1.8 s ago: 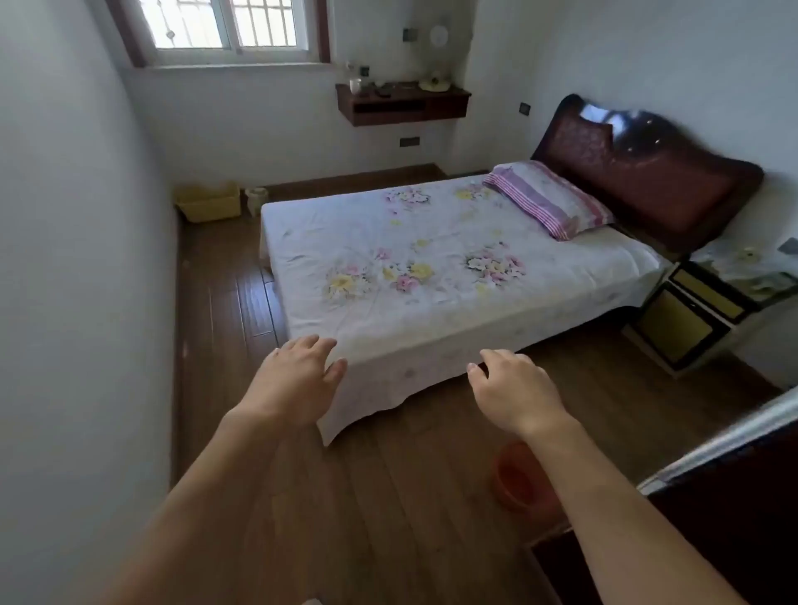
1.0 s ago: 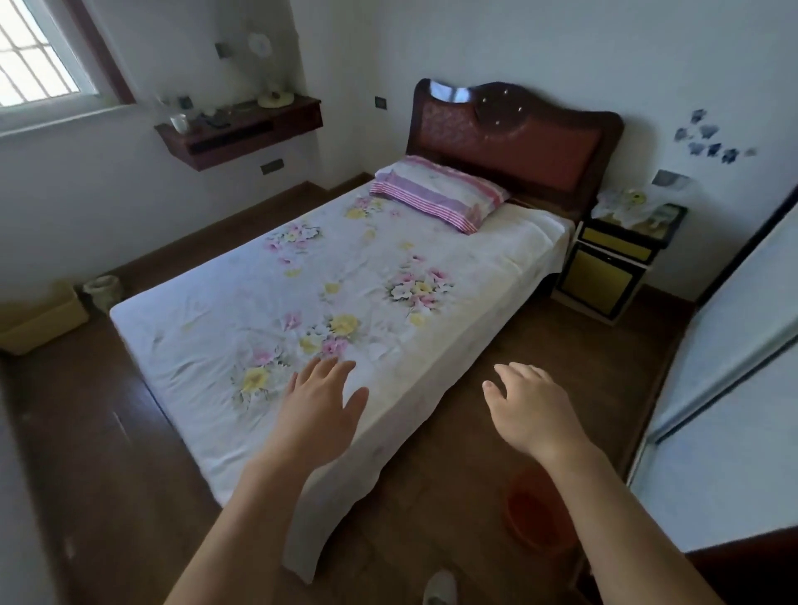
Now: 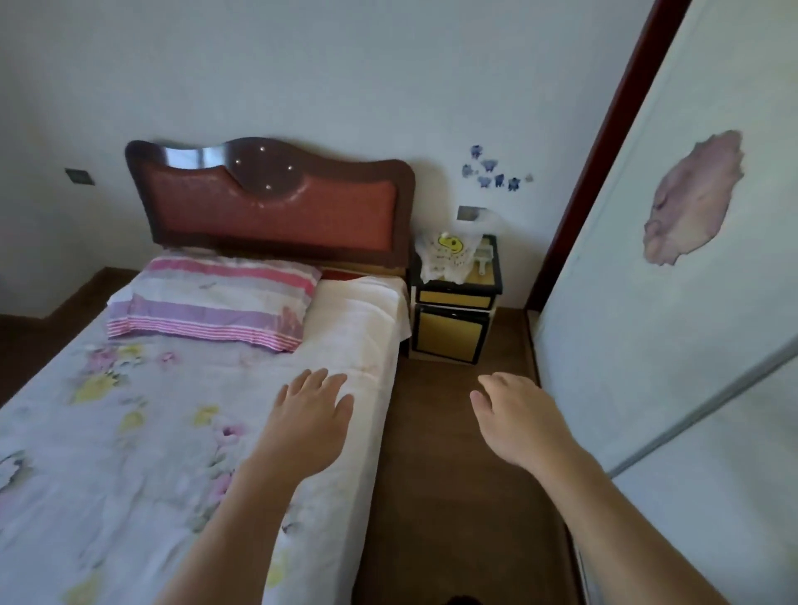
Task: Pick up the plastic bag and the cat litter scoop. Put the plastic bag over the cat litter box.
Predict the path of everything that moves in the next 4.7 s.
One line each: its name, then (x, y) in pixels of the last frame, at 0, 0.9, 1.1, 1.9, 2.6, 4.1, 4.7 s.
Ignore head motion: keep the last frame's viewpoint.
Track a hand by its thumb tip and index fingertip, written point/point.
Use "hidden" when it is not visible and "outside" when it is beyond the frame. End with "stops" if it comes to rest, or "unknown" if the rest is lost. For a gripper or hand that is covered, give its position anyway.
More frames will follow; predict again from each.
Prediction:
clear plastic bag with yellow smiley face: (448, 254) (448, 254) (448, 254) (448, 254) (445, 261) (423, 168) (274, 234)
pale blue slotted cat litter scoop: (484, 254) (484, 254) (484, 254) (484, 254) (484, 259) (471, 163) (302, 190)
left hand: (348, 391)/(346, 368) (422, 204)/(420, 207) (429, 197)/(429, 197) (450, 222)/(441, 222) (434, 252)/(428, 251) (407, 167)/(406, 167) (247, 252)/(247, 251)
right hand: (476, 388)/(478, 381) (477, 207)/(480, 215) (485, 199)/(489, 202) (482, 231)/(486, 238) (477, 263)/(478, 268) (472, 172)/(470, 176) (325, 211)/(327, 215)

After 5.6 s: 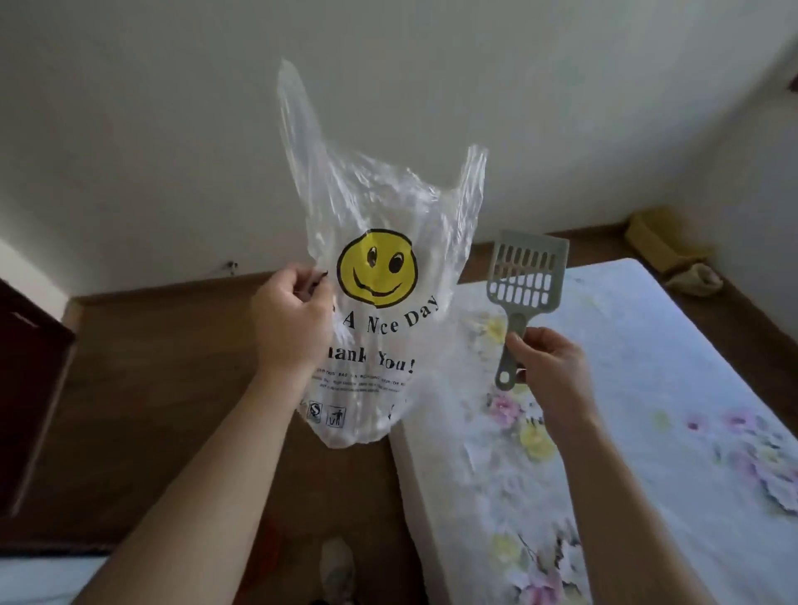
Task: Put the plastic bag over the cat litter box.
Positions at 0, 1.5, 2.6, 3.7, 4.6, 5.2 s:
clear plastic bag with yellow smiley face: (377, 293) (398, 63) (609, 70) (755, 76) (732, 148) (667, 214)
pale blue slotted cat litter scoop: (524, 287) (454, 92) (648, 104) outside (759, 165) (688, 230)
left hand: (328, 277)/(331, 284) (392, 64)/(393, 64) (600, 64)/(601, 63) (744, 67)/(745, 66) (723, 138)/(723, 137) (660, 208)/(661, 208)
right hand: (506, 336)/(504, 343) (434, 107)/(430, 108) (626, 107)/(624, 106) (789, 105)/(788, 107) (755, 167)/(753, 169) (681, 233)/(679, 236)

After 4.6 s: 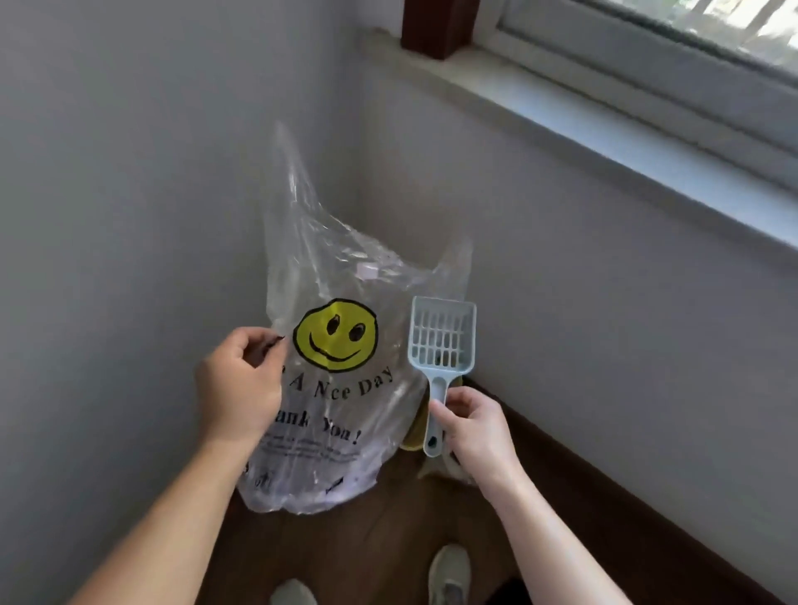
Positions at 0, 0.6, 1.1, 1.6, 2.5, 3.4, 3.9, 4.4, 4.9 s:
clear plastic bag with yellow smiley face: (337, 355) (347, 381) (358, 388) (357, 393) (308, 411) (289, 436) (283, 433) (288, 455) (290, 444)
pale blue slotted cat litter scoop: (441, 349) (407, 366) (410, 375) (415, 383) (373, 426) stops
left hand: (285, 339)/(280, 336) (325, 377)/(325, 383) (338, 383)/(338, 387) (335, 391)/(335, 395) (291, 419)/(274, 421) (272, 429)/(266, 409) (269, 433)/(270, 436) (282, 444)/(281, 452) (282, 448)/(282, 448)
right hand: (431, 397)/(431, 403) (393, 391)/(394, 397) (393, 398)/(391, 400) (396, 400)/(396, 401) (342, 394)/(335, 393) (312, 422)/(307, 409) (314, 403)/(317, 368) (263, 421)/(253, 427) (274, 432)/(268, 435)

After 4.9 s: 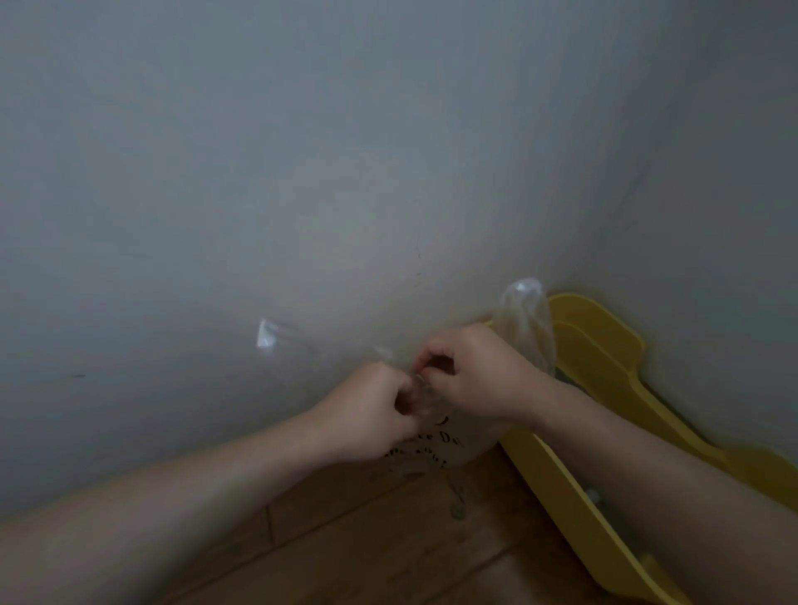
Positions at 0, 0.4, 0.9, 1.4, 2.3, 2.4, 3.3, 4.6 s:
clear plastic bag with yellow smiley face: (436, 418) (421, 423) (420, 413) (400, 419) (397, 431) (386, 445) (388, 440) (379, 483)
left hand: (418, 419)/(415, 421) (420, 400)/(432, 400) (406, 436)/(369, 355) (362, 479)/(368, 429) (363, 478)/(330, 359) (358, 490)/(342, 402) (351, 500)/(350, 375) (385, 444)/(401, 423)
right hand: (420, 372)/(407, 375) (423, 399)/(403, 398) (439, 446)/(438, 362) (450, 409)/(480, 422) (465, 471)/(431, 379) (468, 480)/(426, 391) (410, 419)/(417, 366) (449, 506)/(413, 404)

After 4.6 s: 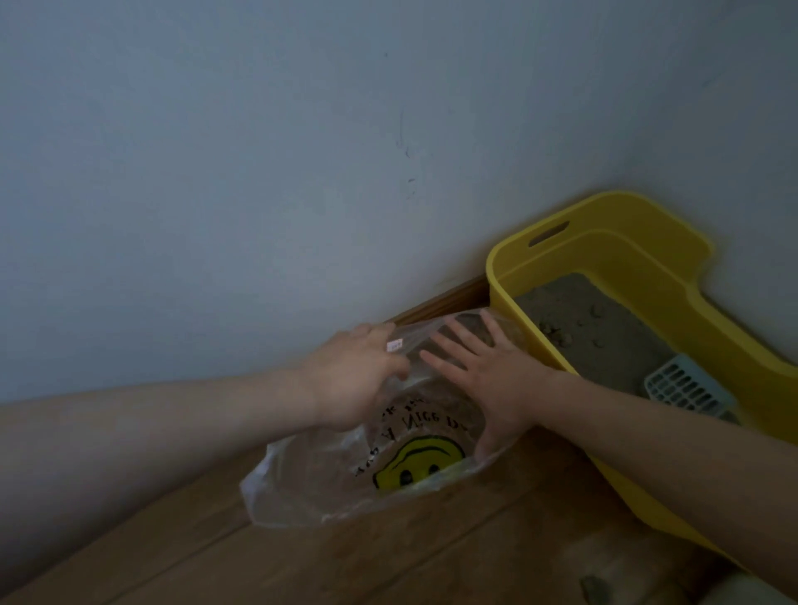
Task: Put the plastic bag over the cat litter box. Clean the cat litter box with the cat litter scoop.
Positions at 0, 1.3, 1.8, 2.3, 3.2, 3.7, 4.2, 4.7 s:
clear plastic bag with yellow smiley face: (387, 437) (431, 440) (437, 430) (440, 433) (439, 423) (438, 404) (431, 398) (432, 410)
pale blue slotted cat litter scoop: (686, 392) (701, 403) (693, 387) (662, 358) (622, 380) (559, 321) (556, 315) (601, 332)
left hand: (388, 394)/(407, 368) (423, 381)/(437, 340) (404, 368)/(438, 335) (416, 366)/(446, 328) (430, 358)/(459, 317) (439, 339)/(467, 298) (433, 337)/(457, 294) (430, 342)/(458, 303)
right hand: (468, 455)/(420, 344) (622, 416)/(655, 448) (648, 417)/(655, 425) (674, 399)/(694, 386) (655, 395)/(653, 403) (584, 356)/(577, 359) (584, 357)/(573, 348) (634, 376)/(619, 369)

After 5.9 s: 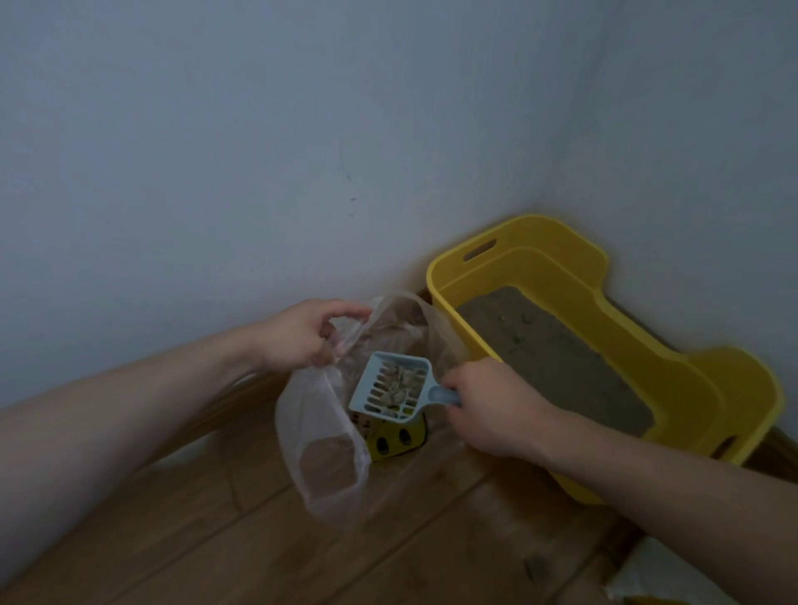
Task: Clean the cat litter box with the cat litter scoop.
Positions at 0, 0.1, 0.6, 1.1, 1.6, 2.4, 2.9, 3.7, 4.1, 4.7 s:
clear plastic bag with yellow smiley face: (362, 424) (358, 420) (367, 412) (377, 420) (394, 414) (402, 407) (399, 395) (398, 402) (396, 406) (377, 413)
pale blue slotted cat litter scoop: (399, 388) (390, 387) (388, 372) (407, 366) (542, 310) (550, 360) (502, 318) (515, 320) (507, 306) (401, 377)
left hand: (328, 357)/(371, 314) (327, 361)/(367, 315) (324, 360)/(364, 314) (326, 360)/(363, 315) (358, 361)/(397, 318) (412, 351)/(443, 307) (408, 351)/(434, 307) (394, 342)/(421, 302) (374, 340)/(409, 301) (327, 358)/(370, 315)
right hand: (455, 400)/(459, 413) (438, 398)/(438, 410) (432, 396)/(419, 372) (469, 390)/(453, 361) (587, 329)/(582, 321) (580, 366)/(584, 375) (533, 334)/(526, 336) (551, 348)/(542, 336) (559, 337)/(546, 318) (450, 411)/(433, 394)

